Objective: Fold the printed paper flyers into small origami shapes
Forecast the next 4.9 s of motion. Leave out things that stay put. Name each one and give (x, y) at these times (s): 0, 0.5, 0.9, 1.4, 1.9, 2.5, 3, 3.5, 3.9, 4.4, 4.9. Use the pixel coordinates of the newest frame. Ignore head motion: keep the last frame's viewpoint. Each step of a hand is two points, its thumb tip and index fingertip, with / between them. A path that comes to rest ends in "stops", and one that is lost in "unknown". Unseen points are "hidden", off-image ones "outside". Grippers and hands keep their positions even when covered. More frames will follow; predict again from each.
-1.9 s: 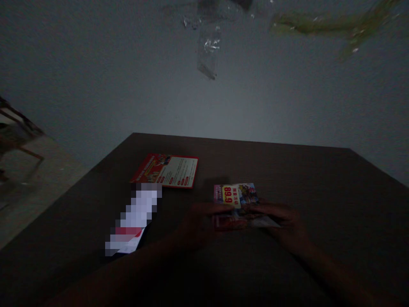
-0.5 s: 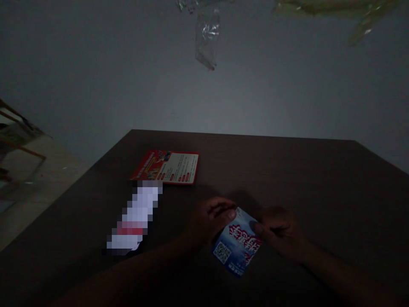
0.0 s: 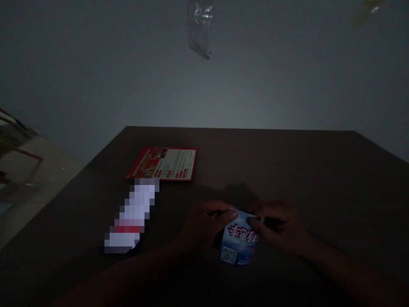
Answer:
blue printed paper flyer: (240, 237) (239, 226) (239, 224) (238, 224) (237, 225) (235, 224) (236, 227) (237, 238) (238, 237) (241, 229) (240, 235)
left hand: (237, 214)/(240, 216) (232, 208)/(234, 207) (231, 209)/(233, 206) (231, 209)/(234, 208) (231, 207)/(235, 207) (229, 204)/(230, 205) (228, 205)/(230, 209) (246, 222)/(249, 220) (241, 216)/(243, 217) (229, 204)/(228, 208) (237, 210)/(237, 207)
right hand: (250, 224)/(254, 234) (248, 212)/(246, 205) (249, 211)/(248, 206) (250, 212)/(248, 206) (251, 211)/(249, 206) (253, 209)/(251, 206) (253, 208)/(252, 205) (253, 223)/(250, 220) (258, 219)/(255, 217) (258, 205)/(256, 204) (254, 212)/(252, 213)

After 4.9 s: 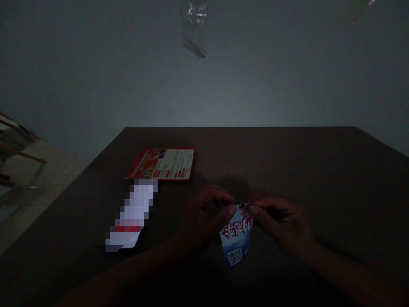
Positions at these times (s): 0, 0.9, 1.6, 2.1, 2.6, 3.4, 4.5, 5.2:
blue printed paper flyer: (236, 234) (234, 236) (233, 237) (233, 238) (231, 232) (230, 234) (228, 231) (226, 225)
left hand: (234, 209)/(234, 206) (236, 210)/(238, 212) (232, 207)/(233, 212) (232, 205)/(232, 210) (229, 202)/(228, 209) (228, 201)/(228, 208) (225, 197)/(223, 202) (222, 193)/(218, 198)
right hand: (250, 210)/(248, 212) (244, 218)/(241, 219) (243, 218)/(241, 221) (244, 219)/(241, 222) (241, 217)/(239, 221) (240, 217)/(238, 222) (237, 217)/(236, 225) (236, 220)/(237, 226)

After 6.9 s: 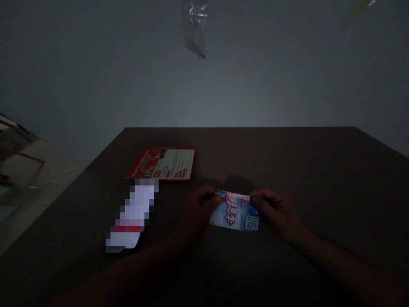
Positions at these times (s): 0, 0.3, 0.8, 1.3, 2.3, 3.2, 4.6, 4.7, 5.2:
blue printed paper flyer: (235, 211) (241, 222) (245, 234) (234, 220) (236, 207) (234, 198) (236, 204) (236, 201) (236, 195)
left hand: (223, 196)/(220, 202) (235, 211)/(235, 219) (237, 215)/(239, 223) (223, 201)/(222, 208) (219, 196)/(219, 190) (216, 195)/(214, 198) (218, 215)/(225, 208) (218, 215)/(225, 207) (219, 212)/(223, 206)
right hand: (250, 199)/(249, 206) (244, 209)/(243, 211) (241, 218)/(242, 223) (247, 202)/(250, 208) (252, 191)/(251, 196) (249, 220)/(246, 207) (240, 220)/(229, 207) (239, 220)/(228, 207) (238, 217)/(228, 209)

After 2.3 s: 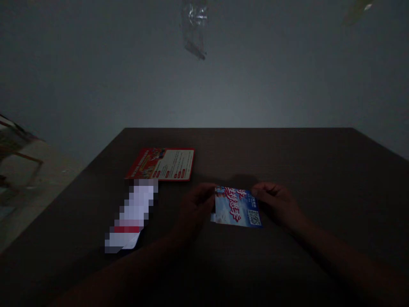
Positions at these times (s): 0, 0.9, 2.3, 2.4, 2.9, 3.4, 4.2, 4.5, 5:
blue printed paper flyer: (236, 206) (233, 198) (236, 204) (235, 201) (235, 195) (235, 193) (238, 190) stops
left hand: (219, 196)/(219, 190) (215, 195)/(213, 198) (218, 215)/(224, 208) (218, 215)/(224, 207) (218, 211)/(223, 206) (218, 211)/(222, 205) (234, 229)/(238, 205) (234, 228)/(237, 203) (238, 227)/(234, 201)
right hand: (251, 190)/(251, 196) (248, 219)/(245, 206) (239, 220)/(228, 207) (239, 219)/(228, 207) (238, 217)/(227, 209) (240, 207)/(238, 212) (242, 198)/(243, 207) (243, 198)/(242, 202) (244, 196)/(246, 201)

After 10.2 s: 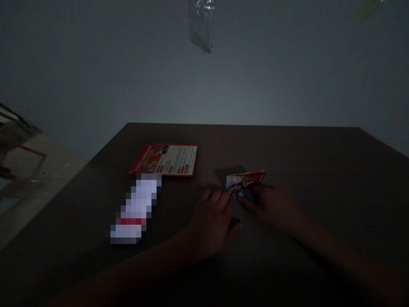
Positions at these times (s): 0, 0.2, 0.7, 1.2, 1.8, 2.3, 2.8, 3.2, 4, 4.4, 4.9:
blue printed paper flyer: (244, 185) (244, 185) (245, 188) (245, 189) (245, 189) (246, 197) (244, 215) (245, 216) (244, 208) (242, 203) (242, 194)
left hand: (242, 225)/(236, 202) (242, 224)/(237, 200) (242, 224)/(237, 199) (242, 225)/(241, 203) (245, 229)/(245, 206) (226, 198)/(219, 180) (228, 204)/(230, 199) (226, 209)/(230, 208) (221, 214)/(227, 211) (220, 214)/(229, 207) (228, 205)/(225, 206)
right hand: (242, 198)/(253, 200) (244, 199)/(255, 202) (255, 205)/(263, 208) (265, 210)/(266, 211) (258, 192)/(256, 184) (266, 192)/(260, 190) (268, 207)/(256, 198) (261, 212)/(248, 207) (259, 221)/(248, 213) (255, 216)/(244, 210) (252, 207)/(248, 208)

